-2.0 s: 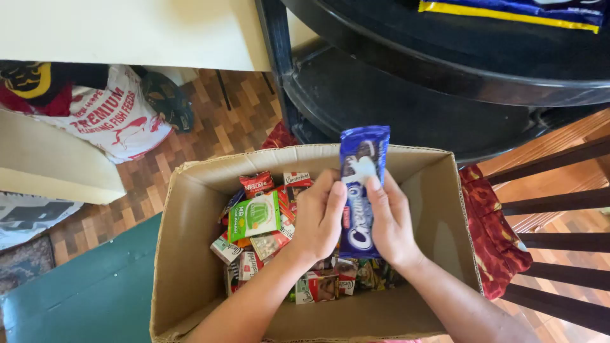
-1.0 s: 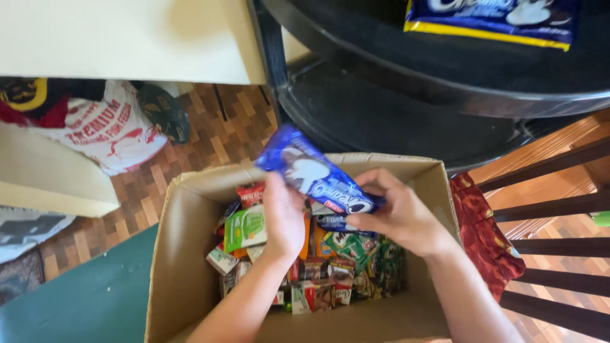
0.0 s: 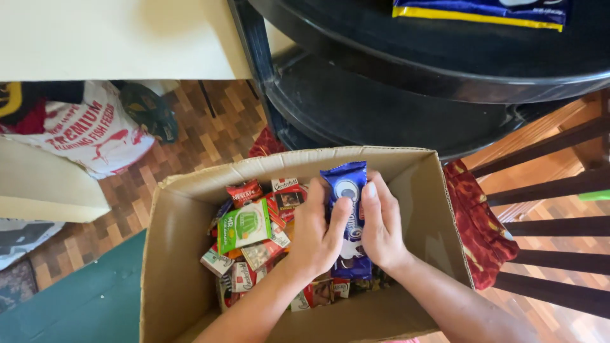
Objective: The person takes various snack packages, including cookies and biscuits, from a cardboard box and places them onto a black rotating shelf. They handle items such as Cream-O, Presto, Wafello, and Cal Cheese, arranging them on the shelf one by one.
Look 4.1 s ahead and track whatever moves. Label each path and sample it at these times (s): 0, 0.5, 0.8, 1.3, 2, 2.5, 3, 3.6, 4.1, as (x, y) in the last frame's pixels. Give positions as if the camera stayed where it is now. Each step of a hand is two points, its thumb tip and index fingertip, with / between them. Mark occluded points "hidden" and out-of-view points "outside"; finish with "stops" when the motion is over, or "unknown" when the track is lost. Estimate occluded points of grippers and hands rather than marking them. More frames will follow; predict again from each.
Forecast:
blue Cream-O cookie pack: (349, 219) (343, 226) (344, 222) (340, 223) (344, 198) (351, 191) (348, 200) (348, 212) (350, 213)
left hand: (347, 197)/(338, 190) (337, 190)/(337, 187) (328, 196)/(334, 177) (334, 190)/(332, 185) (336, 189)/(334, 193) (347, 194)/(340, 187) (335, 191)/(336, 195) (330, 193)/(332, 190) (338, 192)/(338, 182)
right hand: (368, 187)/(347, 187) (354, 191)/(342, 186) (361, 186)/(345, 181) (358, 191)/(346, 177) (354, 188)/(348, 184) (374, 182)/(360, 177) (365, 188)/(355, 180) (365, 188)/(353, 185) (368, 190)/(355, 186)

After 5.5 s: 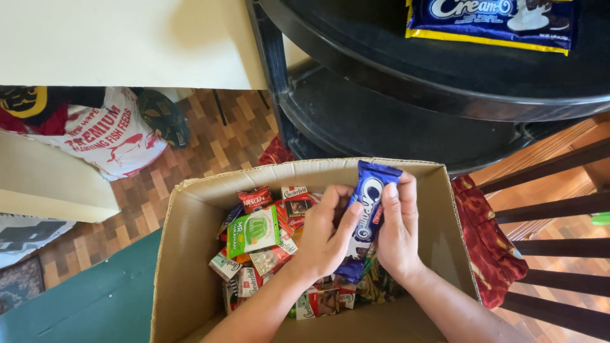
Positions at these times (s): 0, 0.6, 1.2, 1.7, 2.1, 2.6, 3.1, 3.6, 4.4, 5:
blue Cream-O cookie pack: (366, 219) (337, 205) (375, 182) (443, 136) (468, 63) (466, 58) (473, 55) (481, 52) (489, 51) (470, 75)
left hand: (359, 204)/(358, 199) (316, 184)/(293, 154) (332, 195)/(322, 161) (388, 141)/(386, 116) (409, 69)/(411, 39) (404, 69)/(412, 48) (418, 56)/(414, 33) (433, 100)/(433, 50) (450, 96)/(438, 49) (436, 112)/(435, 64)
right hand: (389, 189)/(380, 181) (349, 230)/(347, 187) (401, 212)/(402, 180) (471, 166)/(475, 136) (487, 96)/(505, 61) (499, 83)/(515, 72) (516, 76)/(522, 66) (494, 101)/(520, 67) (492, 95)/(510, 65) (518, 104)/(527, 79)

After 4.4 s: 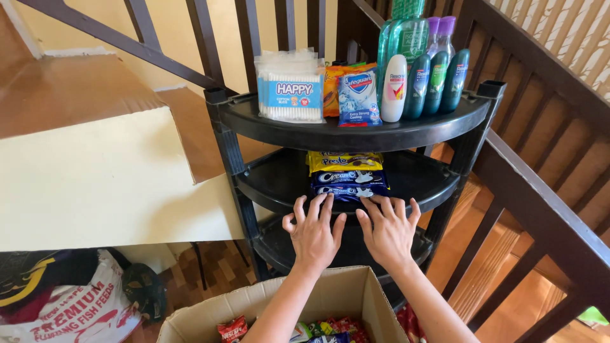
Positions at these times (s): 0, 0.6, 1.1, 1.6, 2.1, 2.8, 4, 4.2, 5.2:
blue Cream-O cookie pack: (329, 339) (329, 339) (329, 339) (329, 339) (329, 339) outside (298, 309) (302, 306) (307, 300)
left hand: (342, 215)/(329, 196) (331, 222)/(321, 201) (304, 297)/(301, 290) (298, 342)/(299, 333) outside/(301, 334) outside/(319, 331) (299, 308)/(299, 296) (305, 309)/(302, 295) (297, 302)/(305, 302)
right hand: (359, 210)/(363, 196) (364, 211)/(364, 200) (319, 277)/(320, 274) (320, 332)/(324, 325) outside (317, 310)/(318, 312) (304, 329)/(301, 305) outside/(301, 308) (320, 303)/(316, 303)

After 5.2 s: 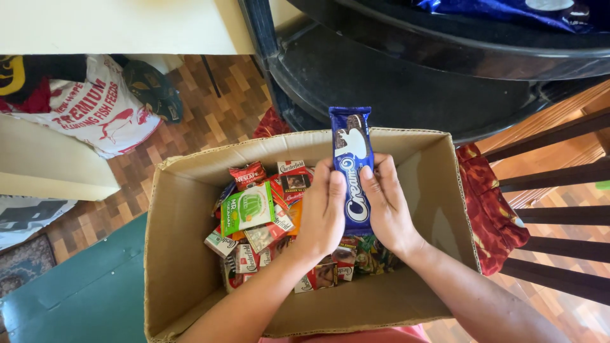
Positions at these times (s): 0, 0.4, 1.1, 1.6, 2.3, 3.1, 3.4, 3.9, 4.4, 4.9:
blue Cream-O cookie pack: (353, 171) (353, 177) (354, 193) (359, 208) (356, 154) (371, 152) (359, 187) (360, 153) (361, 151) (358, 175)
left hand: (339, 172)/(345, 167) (337, 172)/(345, 169) (342, 173)/(348, 179) (358, 184)/(357, 189) (339, 167)/(350, 164) (327, 182)/(333, 163) (312, 160)/(302, 134) (346, 171)/(347, 152) (348, 166)/(349, 148) (347, 169)/(348, 164)
right hand: (366, 171)/(359, 168) (369, 170)/(359, 172) (367, 171)/(356, 174) (393, 158)/(388, 171) (369, 169)/(358, 168) (421, 150)/(369, 158) (414, 152)/(363, 162) (373, 165)/(364, 145) (377, 156)/(369, 145) (374, 161)/(365, 159)

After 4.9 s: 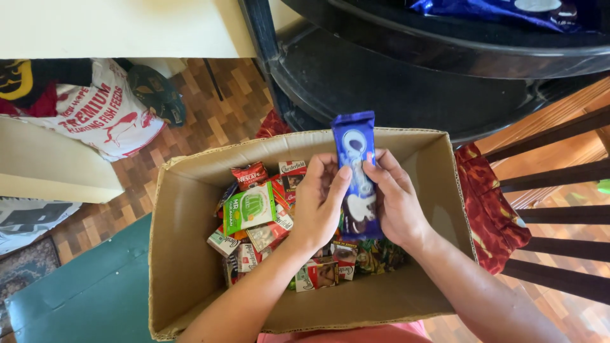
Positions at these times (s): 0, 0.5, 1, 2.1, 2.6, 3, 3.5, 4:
blue Cream-O cookie pack: (357, 176) (355, 198) (329, 162) (378, 153) (435, 138) (461, 84) (476, 26) (469, 26)
left hand: (346, 170)/(347, 165) (345, 176)/(345, 176) (282, 156)/(287, 145) (343, 176)/(325, 154) (351, 152)/(345, 141) (370, 103)/(363, 89) (385, 33)/(380, 20) (406, 126)/(414, 70)
right hand: (373, 163)/(364, 160) (366, 167)/(360, 165) (359, 199)/(365, 160) (426, 172)/(440, 148) (486, 155)/(509, 130) (510, 108)/(543, 82) (524, 56)/(550, 34) (525, 67)/(543, 59)

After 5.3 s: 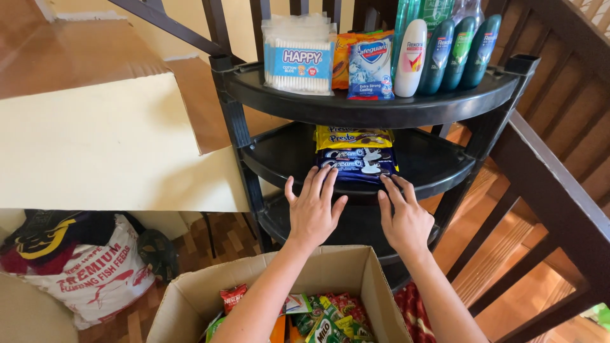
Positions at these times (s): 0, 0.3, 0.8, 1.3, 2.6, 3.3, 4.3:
green Milo sachet: (325, 331) (325, 331) (325, 331) (325, 331) (325, 331) (309, 312) (318, 311)
left hand: (345, 197)/(333, 168) (348, 201)/(335, 174) (348, 204)/(334, 176) (347, 205)/(337, 177) (325, 329)/(322, 311) (301, 318)/(294, 301) outside/(320, 339)
right hand: (380, 193)/(383, 177) (379, 198)/(385, 179) (383, 197)/(388, 177) (385, 196)/(392, 178) (339, 320)/(336, 309) (341, 320)/(338, 309) (339, 331)/(335, 317)

